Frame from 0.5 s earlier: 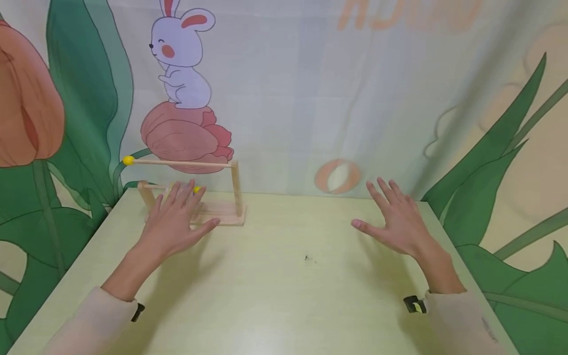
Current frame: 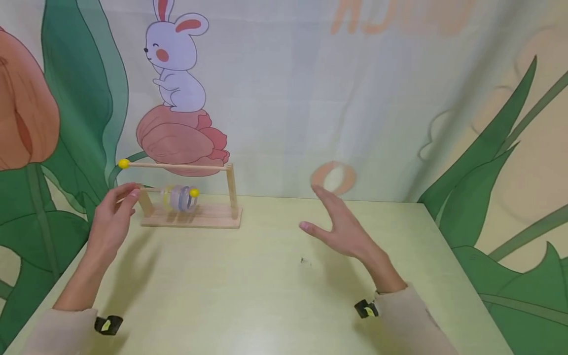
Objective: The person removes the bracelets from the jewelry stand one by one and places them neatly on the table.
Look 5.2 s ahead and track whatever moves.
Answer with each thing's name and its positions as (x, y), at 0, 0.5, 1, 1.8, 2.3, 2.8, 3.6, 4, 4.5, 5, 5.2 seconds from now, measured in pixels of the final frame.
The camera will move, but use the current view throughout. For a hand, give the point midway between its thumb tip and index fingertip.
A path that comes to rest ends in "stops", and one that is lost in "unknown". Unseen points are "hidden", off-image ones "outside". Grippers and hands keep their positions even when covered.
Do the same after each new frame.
wooden jewelry stand: (192, 210) (192, 210) (192, 210) (192, 209) (210, 212) (253, 215) (305, 224) (312, 224) stops
left hand: (148, 185) (135, 184) (144, 186) (152, 184) (170, 186) (210, 187) (264, 195) (270, 196) stops
right hand: (305, 202) (254, 189) (237, 178) (236, 184) (254, 182) (294, 186) (347, 196) (352, 197) (352, 197) (358, 201) (354, 206)

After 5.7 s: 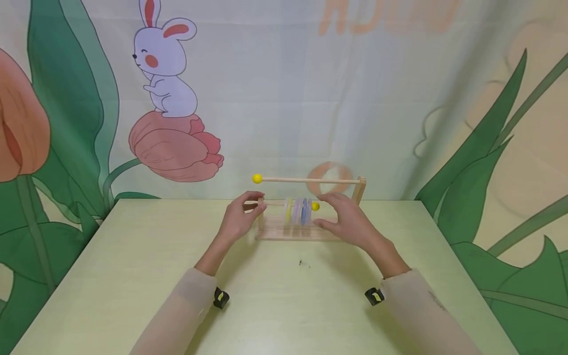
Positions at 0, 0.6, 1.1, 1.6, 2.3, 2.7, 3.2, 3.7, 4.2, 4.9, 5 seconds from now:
pale lavender bracelet: (309, 211) (309, 211) (309, 211) (309, 212) (317, 214) (315, 232) (287, 258) (274, 259) stops
right hand: (314, 207) (306, 205) (305, 207) (305, 208) (313, 212) (314, 227) (289, 248) (277, 250) stops

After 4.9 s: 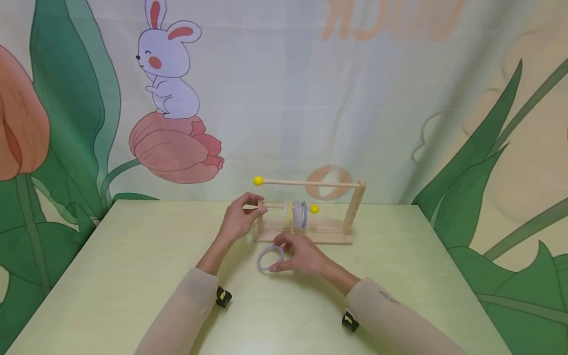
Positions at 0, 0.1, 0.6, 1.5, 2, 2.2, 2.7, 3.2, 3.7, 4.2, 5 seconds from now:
right hand: (274, 250) (274, 250) (276, 252) (275, 254) (275, 252) (276, 249) (292, 220) (302, 211) (300, 211) (300, 212) (307, 212)

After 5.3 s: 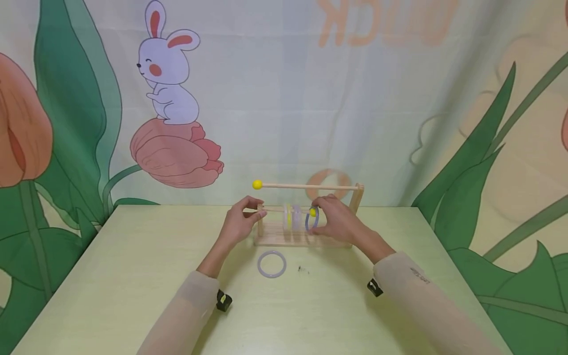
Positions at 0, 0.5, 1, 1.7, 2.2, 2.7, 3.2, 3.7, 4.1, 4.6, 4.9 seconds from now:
blue bracelet: (312, 220) (318, 224) (322, 231) (310, 252) (304, 262) (301, 265) stops
right hand: (309, 217) (314, 219) (318, 226) (309, 247) (303, 254) (302, 259) (300, 260) (300, 258) (304, 235) (297, 211) (296, 213)

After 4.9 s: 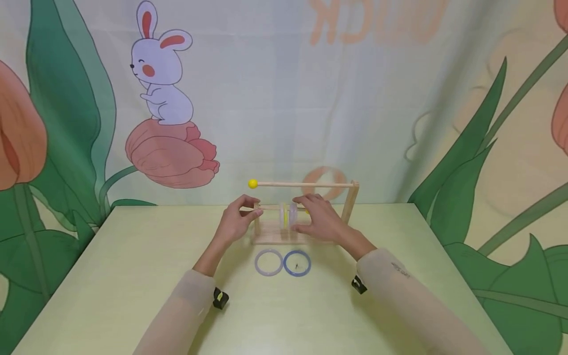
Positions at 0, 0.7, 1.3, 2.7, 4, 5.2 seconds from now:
translucent pale pink bracelet: (296, 216) (298, 217) (301, 218) (318, 231) (326, 259) (324, 260)
right hand: (292, 211) (293, 213) (295, 213) (314, 224) (324, 252) (323, 254)

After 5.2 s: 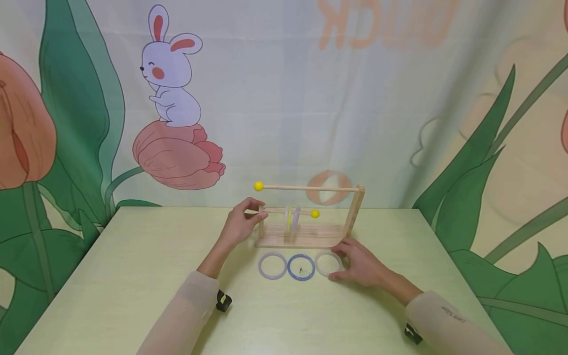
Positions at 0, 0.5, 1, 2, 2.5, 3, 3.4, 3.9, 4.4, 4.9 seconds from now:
right hand: (326, 258) (326, 258) (324, 246) (303, 215) (295, 213) stops

